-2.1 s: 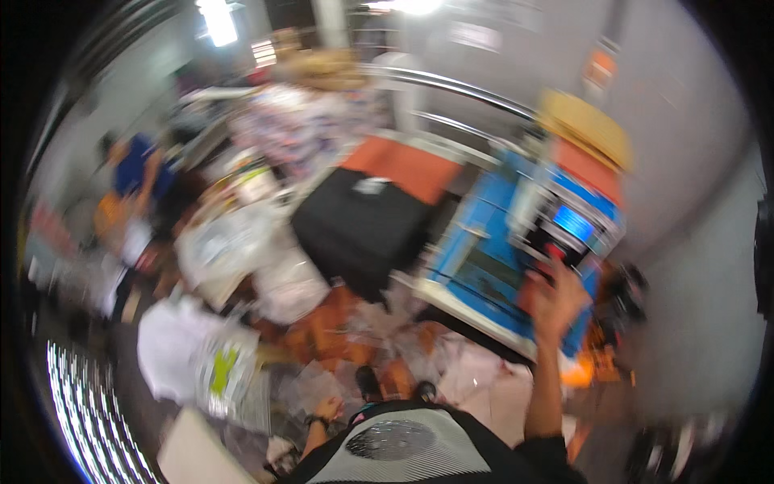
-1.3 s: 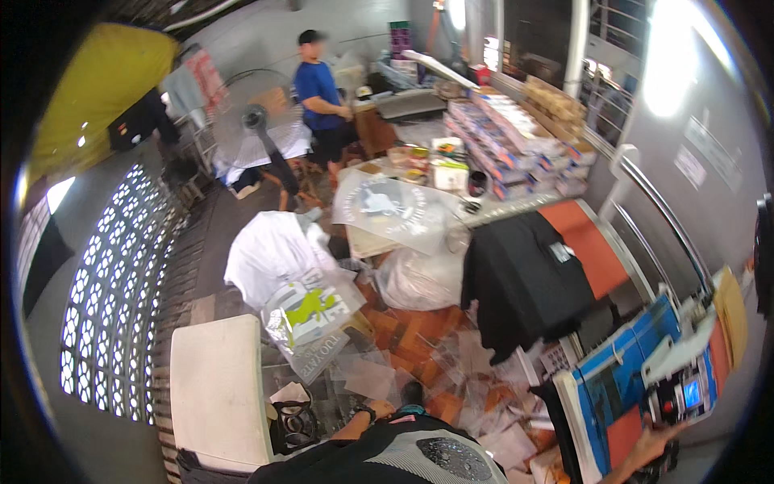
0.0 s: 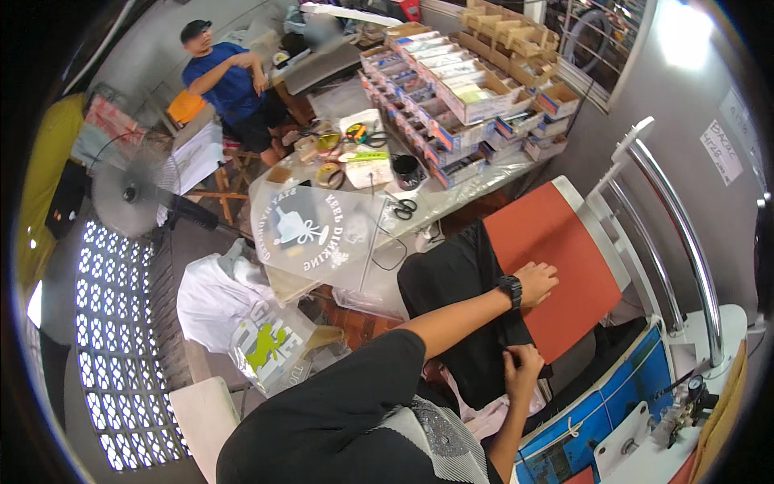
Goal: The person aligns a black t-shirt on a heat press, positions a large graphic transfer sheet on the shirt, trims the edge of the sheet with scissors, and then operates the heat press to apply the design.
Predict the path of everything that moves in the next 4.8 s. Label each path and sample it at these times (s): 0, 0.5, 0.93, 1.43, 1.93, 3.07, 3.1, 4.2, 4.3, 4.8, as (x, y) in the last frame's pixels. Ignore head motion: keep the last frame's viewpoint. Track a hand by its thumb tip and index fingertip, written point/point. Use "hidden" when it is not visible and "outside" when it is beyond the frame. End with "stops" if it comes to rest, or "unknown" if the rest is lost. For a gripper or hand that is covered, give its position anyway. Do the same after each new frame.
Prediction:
black t-shirt: (466, 312) (478, 325) (482, 303) (486, 309) (461, 325) (547, 277) (552, 271) (546, 271) (537, 278) (517, 287)
left hand: (548, 295)/(552, 285) (522, 266)/(524, 263) (421, 206)/(413, 205) (503, 243)/(506, 232) (421, 183)/(424, 167) (545, 103)/(533, 103) (557, 106)/(544, 106) (546, 200)/(552, 193) (497, 199)/(500, 199) (386, 261)/(388, 268)
right hand: (507, 354)/(512, 351) (535, 351)/(536, 350) (563, 333)/(564, 335) (569, 340)/(574, 338) (577, 449)/(588, 448) (678, 379)/(676, 377) (681, 365)/(680, 363) (606, 313)/(613, 310) (585, 365)/(587, 363) (467, 423)/(459, 422)

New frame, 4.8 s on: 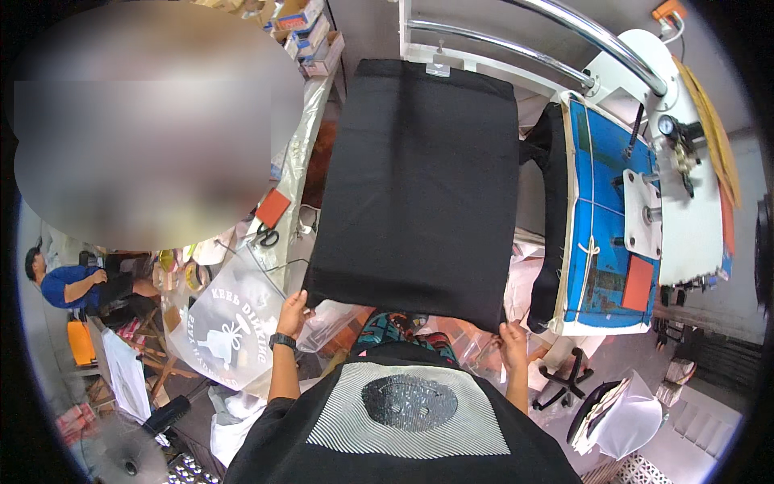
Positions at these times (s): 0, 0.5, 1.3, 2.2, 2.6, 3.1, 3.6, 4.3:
black t-shirt: (417, 188) (420, 198) (434, 193) (417, 187) (423, 186) (418, 175) (421, 182) (427, 168)
left hand: (302, 291)/(310, 293) (281, 287)/(288, 290) (242, 327)/(228, 326) (298, 273)/(301, 272) (326, 157)/(347, 170) (282, 104)/(294, 99) (301, 113)/(286, 114) (343, 89)/(327, 75)
right hand: (503, 324)/(496, 329) (525, 324)/(522, 329) (530, 308)/(528, 312) (504, 317)/(501, 317) (532, 187)/(516, 205) (561, 149)/(549, 146) (541, 148)/(540, 147) (541, 130)/(555, 124)

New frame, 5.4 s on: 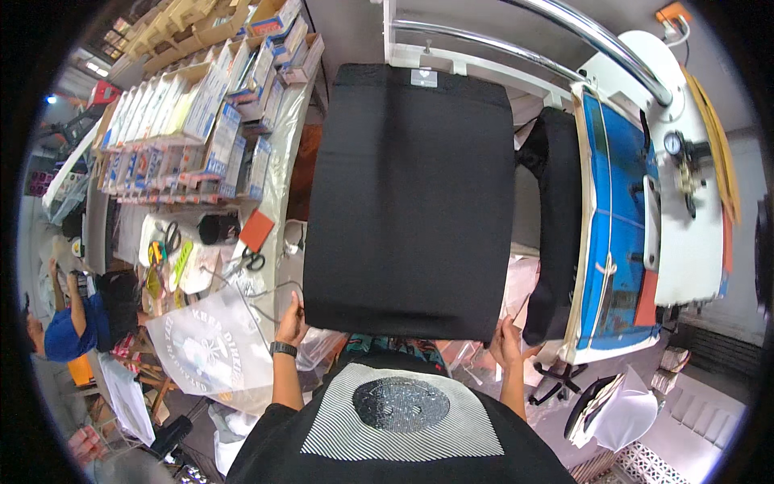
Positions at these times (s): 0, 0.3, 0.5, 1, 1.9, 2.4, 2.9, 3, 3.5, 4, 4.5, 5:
black t-shirt: (411, 200) (408, 212) (410, 218) (411, 212) (416, 188) (403, 150) (428, 275) stops
translucent transfer sheet with cocktail graphic: (212, 351) (212, 351) (212, 351) (212, 351) (212, 351) (212, 351) (212, 351) (212, 351) (203, 353) (193, 362) (167, 414) (318, 298)
black-handled scissors: (248, 260) (248, 260) (248, 260) (248, 260) (248, 260) (248, 260) (248, 260) (248, 260) (248, 260) (248, 260) (256, 270) (473, 347)
left hand: (293, 291)/(308, 300) (281, 313)/(288, 316) (274, 314)/(280, 316) (285, 312)/(283, 307) (421, 124)/(417, 104) (324, 88)/(321, 86) (298, 232)/(296, 224) (291, 256)/(285, 248) (275, 329)/(256, 327) (231, 345)/(228, 344) (172, 451)/(169, 441) (371, 274)/(355, 265)
right hand: (507, 320)/(488, 320) (508, 335)/(504, 334) (519, 335)/(517, 339) (513, 332)/(518, 323) (435, 133)/(439, 114) (524, 115)/(525, 114) (474, 192)/(469, 187) (448, 198)/(442, 194) (263, 300)/(254, 300) (272, 249)/(258, 238) (273, 261)/(266, 250) (459, 368)/(461, 338)

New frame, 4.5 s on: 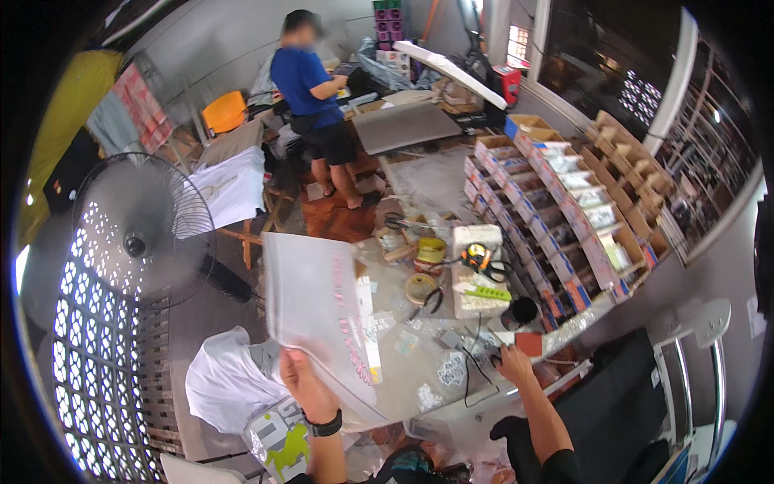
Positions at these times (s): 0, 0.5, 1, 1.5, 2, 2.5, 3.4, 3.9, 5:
translucent transfer sheet with cocktail graphic: (321, 317) (606, 441) (587, 429) (587, 420) stops
black-handled scissors: (496, 356) outside outside outside outside outside outside outside (598, 477)
left hand: (294, 351)/(301, 339) (628, 452)/(624, 444) (581, 459)/(592, 443) (567, 462)/(584, 435) unknown
right hand: (499, 362)/(503, 350) outside outside outside outside outside outside (567, 479)/(575, 472) (578, 483)/(596, 475)

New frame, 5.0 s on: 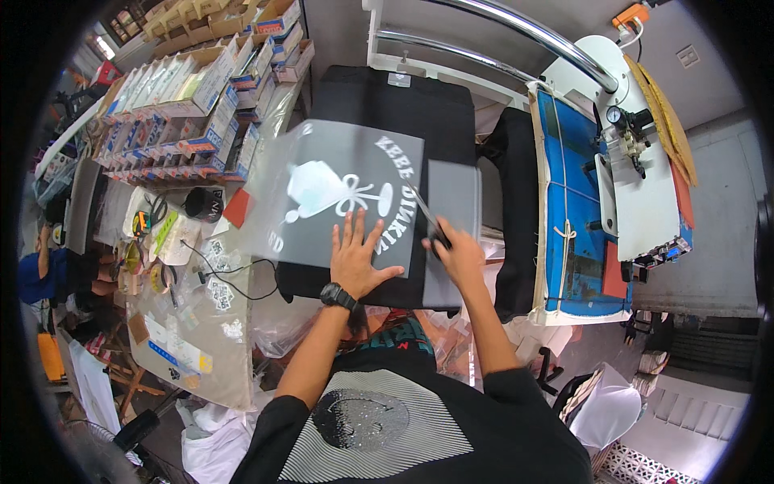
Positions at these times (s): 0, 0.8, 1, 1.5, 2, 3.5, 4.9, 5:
translucent transfer sheet with cocktail graphic: (339, 191) (346, 160) (346, 165) (354, 178) stops
black-handled scissors: (432, 221) (416, 308) (406, 309) (407, 304) (405, 305) (422, 230) (432, 129) (432, 124)
left hand: (401, 268)/(380, 221) (363, 238)/(358, 214) (382, 237)/(375, 211) (399, 261)/(393, 230) (399, 262)/(393, 230) (404, 266)/(395, 230) (402, 271)/(392, 235) (402, 272)/(391, 235)
right hand: (434, 241)/(443, 215) (404, 325)/(405, 314) (396, 324)/(396, 316) (392, 316)/(396, 308) (391, 315)/(396, 309) (409, 220)/(422, 207) (420, 118)/(433, 118) (421, 113)/(434, 114)

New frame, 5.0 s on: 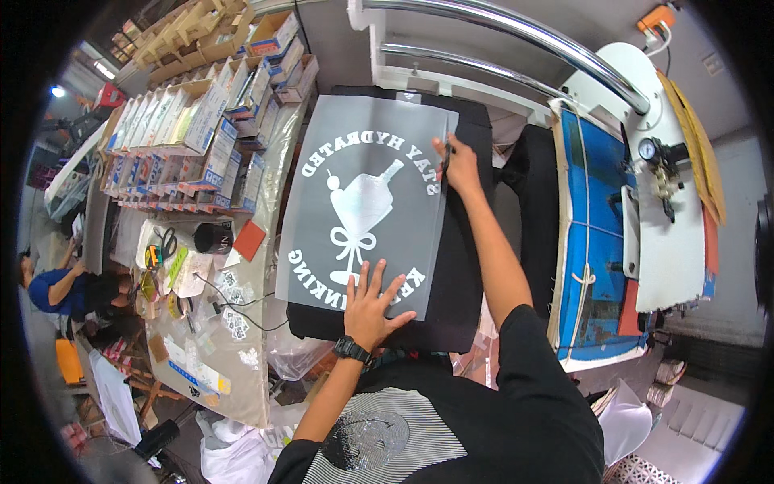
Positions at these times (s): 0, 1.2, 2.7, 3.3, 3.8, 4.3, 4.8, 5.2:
black-handled scissors: (445, 151) (425, 353) (421, 336) (426, 314) (434, 292) (445, 215) (470, 296) (448, 329)
left hand: (412, 314)/(401, 277) (354, 258)/(338, 232) (416, 297)/(403, 261) unknown
right hand: (432, 141)/(447, 137) (412, 371)/(415, 362) (406, 348)/(423, 324) (410, 320)/(429, 296) (417, 289)/(435, 268) (431, 207)/(449, 195) (462, 317)/(477, 294) (435, 349)/(437, 339)

